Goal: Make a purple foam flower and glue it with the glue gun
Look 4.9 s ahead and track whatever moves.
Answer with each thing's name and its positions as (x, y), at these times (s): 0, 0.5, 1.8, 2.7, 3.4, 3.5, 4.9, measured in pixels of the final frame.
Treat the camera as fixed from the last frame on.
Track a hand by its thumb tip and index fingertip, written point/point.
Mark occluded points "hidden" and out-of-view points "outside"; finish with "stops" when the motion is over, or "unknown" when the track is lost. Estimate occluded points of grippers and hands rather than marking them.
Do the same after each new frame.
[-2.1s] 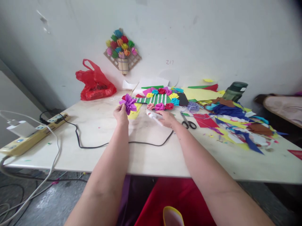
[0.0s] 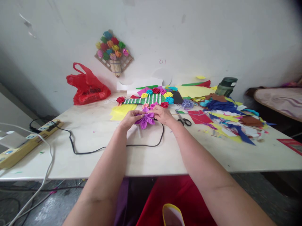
purple foam flower on a stick: (146, 118) (146, 118) (145, 117) (144, 114) (147, 113) (147, 114) (144, 110)
left hand: (145, 116)/(146, 114) (145, 115)/(145, 115) (146, 114)/(144, 115) (142, 110)/(140, 112) (145, 110)/(144, 112) (145, 110)/(144, 112) (141, 111)/(140, 107)
right hand: (153, 114)/(147, 113) (154, 115)/(150, 117) (151, 115)/(150, 116) (155, 109)/(157, 113) (155, 112)/(156, 116) (155, 110)/(156, 114) (154, 108)/(155, 114)

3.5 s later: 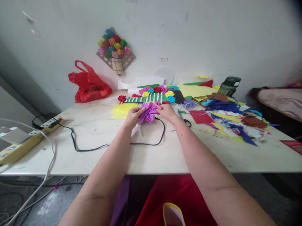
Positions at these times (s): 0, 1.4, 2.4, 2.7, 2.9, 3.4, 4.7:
purple foam flower on a stick: (148, 112) (146, 108) (152, 113) (153, 115) (153, 115) (154, 116) (149, 116)
left hand: (146, 109)/(146, 111) (142, 109)/(141, 106) (148, 109)/(148, 105) (151, 112)/(148, 108) (151, 114)/(149, 107) (152, 117)/(153, 109) (148, 113)/(146, 112)
right hand: (156, 109)/(157, 113) (155, 107)/(157, 113) (158, 107)/(160, 110) (158, 108)/(159, 111) (158, 108)/(160, 110) (159, 109)/(159, 111) (155, 107)/(153, 107)

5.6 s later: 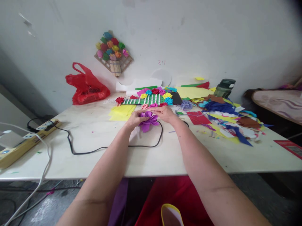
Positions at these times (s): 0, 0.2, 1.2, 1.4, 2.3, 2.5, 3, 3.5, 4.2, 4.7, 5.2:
left hand: (150, 118)/(149, 114) (149, 116)/(148, 116) (147, 113)/(148, 117) (147, 113)/(147, 116) (149, 115)/(145, 120) (148, 115)/(146, 120) (148, 114)/(148, 118) (146, 111)/(142, 117) (146, 116)/(142, 118) (147, 113)/(144, 117) (149, 115)/(145, 119)

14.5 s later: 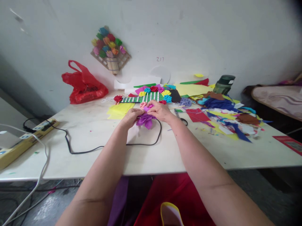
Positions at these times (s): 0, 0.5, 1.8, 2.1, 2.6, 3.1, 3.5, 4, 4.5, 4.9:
purple foam flower on a stick: (145, 119) (143, 119) (144, 119) (143, 118) (144, 115) (145, 115) (144, 115) (144, 115) (135, 106) (133, 105)
left hand: (146, 112)/(146, 114) (144, 112)/(143, 113) (145, 115)/(144, 114) (144, 112)/(143, 112) (144, 111)/(143, 111) (146, 113)/(144, 111) (145, 112)/(145, 111) (145, 112)/(144, 110) (134, 104)/(132, 104) (131, 104)/(130, 104)
right hand: (148, 113)/(147, 114) (146, 111)/(144, 110) (148, 112)/(146, 112) (147, 111)/(146, 112) (148, 110)/(147, 111) (148, 109)/(147, 111) (147, 110)/(146, 111) (148, 110)/(146, 110) (148, 118)/(143, 113) (151, 121)/(147, 117)

